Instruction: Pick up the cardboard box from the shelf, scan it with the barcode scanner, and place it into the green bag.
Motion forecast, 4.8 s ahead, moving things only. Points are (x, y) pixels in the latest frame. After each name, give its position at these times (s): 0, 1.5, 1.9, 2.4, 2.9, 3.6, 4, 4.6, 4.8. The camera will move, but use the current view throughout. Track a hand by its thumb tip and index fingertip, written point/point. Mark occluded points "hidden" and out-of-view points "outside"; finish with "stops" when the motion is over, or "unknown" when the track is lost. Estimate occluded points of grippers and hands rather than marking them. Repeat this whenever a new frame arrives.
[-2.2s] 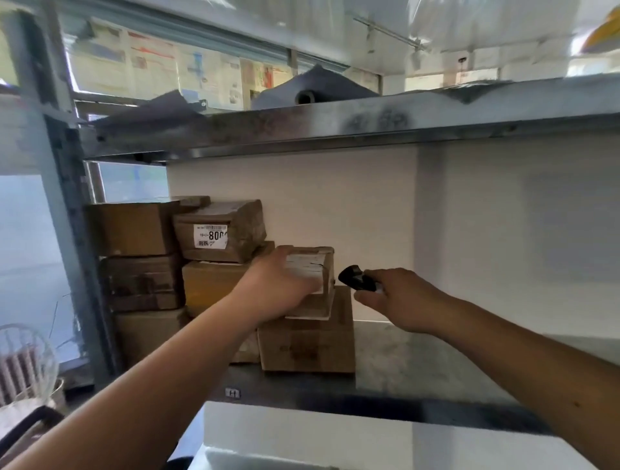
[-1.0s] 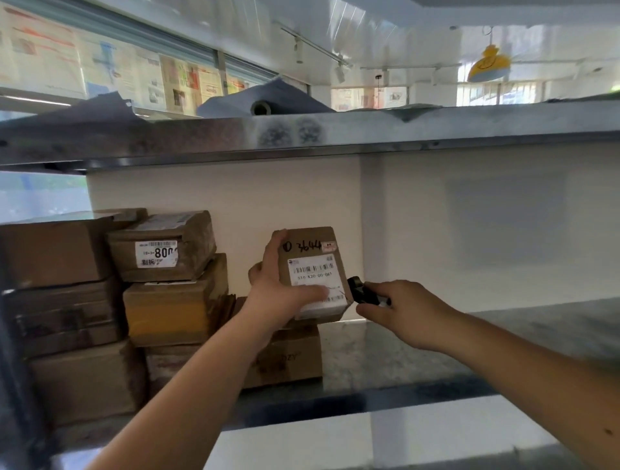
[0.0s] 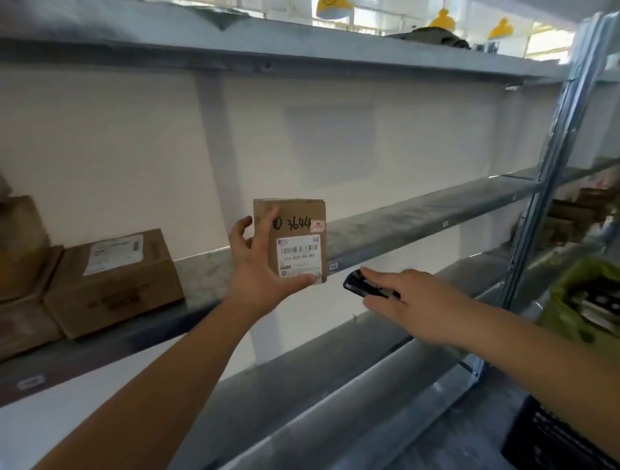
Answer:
black handheld barcode scanner: (364, 286) (536, 326) (585, 341) outside outside outside outside stops
small cardboard box marked 3644: (292, 241) (445, 283) (506, 310) (572, 323) (610, 327) outside outside outside outside
left hand: (314, 281)/(279, 208) (484, 315)/(436, 251) (542, 337)/(493, 275) (588, 336)/(568, 279) outside/(610, 289) outside outside outside outside
right hand: (365, 295)/(358, 264) (543, 338)/(523, 325) (590, 350)/(586, 349) outside outside outside outside stops

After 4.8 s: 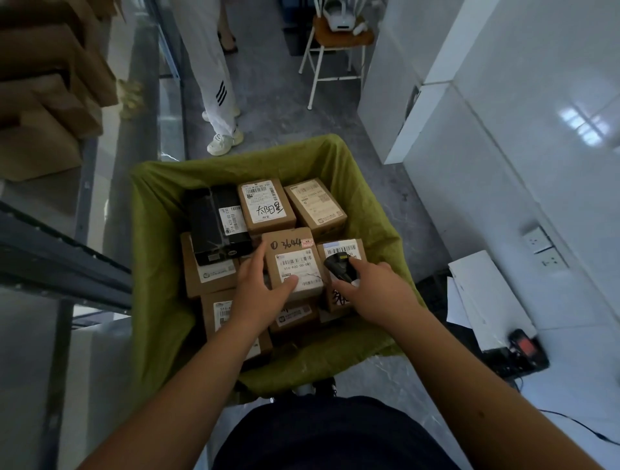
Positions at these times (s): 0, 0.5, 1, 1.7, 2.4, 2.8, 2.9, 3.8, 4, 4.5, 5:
black handheld barcode scanner: (341, 267) (312, 276) (285, 412) hidden hidden hidden hidden hidden hidden hidden hidden
left hand: (294, 277)/(263, 238) (277, 296)/(236, 257) outside unknown
right hand: (333, 278)/(350, 258) (312, 289)/(320, 251) (303, 430)/(270, 385) unknown

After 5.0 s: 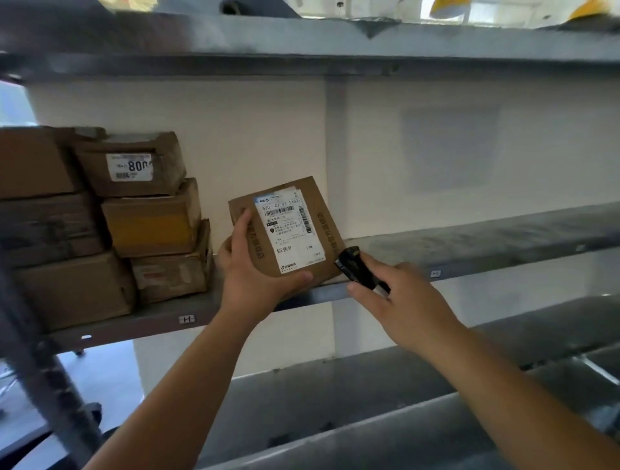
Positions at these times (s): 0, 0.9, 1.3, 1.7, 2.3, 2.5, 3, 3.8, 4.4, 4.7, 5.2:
black handheld barcode scanner: (358, 269) (404, 358) (416, 369) (419, 381) (420, 375) (423, 375) (422, 373) (428, 377) (428, 379) (458, 406) outside
wide printed cardboard box with white label: (287, 233) (318, 240) (325, 242) (324, 242) (324, 241) (325, 241) (325, 239) (323, 237) (339, 252) (374, 303) (478, 444)
left hand: (311, 275)/(252, 209) (337, 297)/(298, 214) (342, 300)/(306, 219) (343, 298)/(306, 218) (345, 294)/(306, 214) (345, 294)/(307, 214) (346, 293)/(306, 214) (344, 288)/(308, 213) (359, 307)/(319, 227) (392, 359)/(354, 271) outside/(456, 393)
right hand: (355, 281)/(353, 249) (398, 374)/(406, 334) (410, 388)/(420, 350) (413, 402)/(423, 346) (414, 398)/(424, 341) (418, 398)/(428, 340) (418, 395)/(428, 338) (422, 398)/(430, 349) (421, 398)/(429, 351) (453, 421)/(456, 386) outside

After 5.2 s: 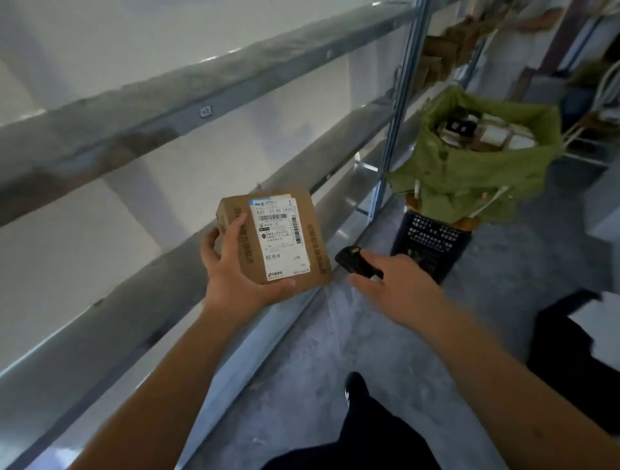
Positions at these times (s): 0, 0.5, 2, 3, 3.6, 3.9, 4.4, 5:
black handheld barcode scanner: (356, 263) (442, 241) (499, 112) (503, 113) (496, 114) (475, 109) (419, 108) (372, 167)
wide printed cardboard box with white label: (276, 243) (391, 227) (465, 107) (461, 129) (465, 126) (465, 125) (465, 125) hidden
left hand: (298, 287)/(247, 213) (404, 242)/(376, 191) (469, 94)/(460, 87) (466, 119)/(456, 110) (467, 119)/(459, 106) (458, 112)/(445, 104) (407, 118)/(386, 106) (378, 194)/(336, 187)
right hand: (350, 272)/(357, 248) (436, 244)/(441, 236) (496, 112)/(502, 116) (501, 112)/(503, 114) (495, 114)/(496, 115) (475, 109)/(476, 107) (424, 110)/(414, 104) (384, 170)/(355, 159)

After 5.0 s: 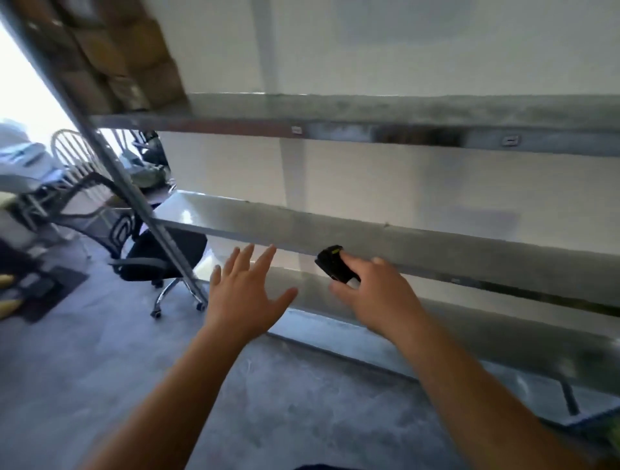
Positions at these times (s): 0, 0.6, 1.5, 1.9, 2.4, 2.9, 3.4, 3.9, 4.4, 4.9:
black handheld barcode scanner: (336, 266) (187, 210) (117, 66) (99, 21) (111, 1) outside outside outside (159, 30) (199, 145)
cardboard box with 800 sticker: (102, 12) (102, 12) (102, 12) (102, 12) outside (104, 0) (122, 6) outside (126, 2) (172, 119)
left hand: (297, 283)/(270, 238) (148, 234)/(111, 194) (91, 73)/(61, 30) (70, 17)/outside (79, 9)/outside outside outside outside (92, 23)/outside (151, 147)/(132, 71)
right hand: (332, 276)/(339, 246) (179, 220)/(190, 192) (105, 72)/(119, 60) (89, 28)/(100, 17) (102, 9)/outside (124, 2)/outside (130, 3)/outside outside (153, 40)/(163, 9) (188, 150)/(212, 127)

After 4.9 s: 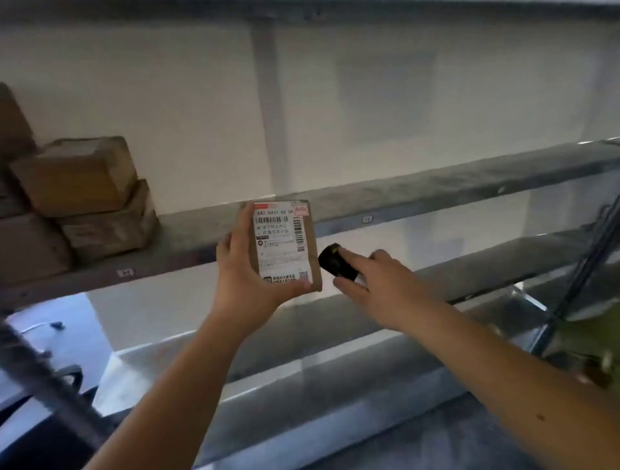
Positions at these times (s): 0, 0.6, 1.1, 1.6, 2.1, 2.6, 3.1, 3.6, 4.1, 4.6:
black handheld barcode scanner: (339, 264) (388, 424) outside outside (375, 445) (403, 421) (487, 456) outside outside outside
cardboard box with 800 sticker: (283, 247) (314, 419) (296, 440) (273, 411) (283, 401) (334, 386) (417, 404) (582, 392) outside outside
left hand: (317, 286)/(249, 203) (354, 456)/(287, 380) outside/(291, 406) (303, 444)/(266, 379) (316, 437)/(264, 368) (355, 430)/(317, 350) (429, 449)/(424, 377) (604, 431)/(591, 357) outside outside
right hand: (337, 274)/(339, 241) (387, 436)/(374, 400) outside/(375, 465) outside/(364, 463) (377, 460)/(372, 422) (397, 433)/(414, 404) (473, 463)/(508, 446) outside outside outside

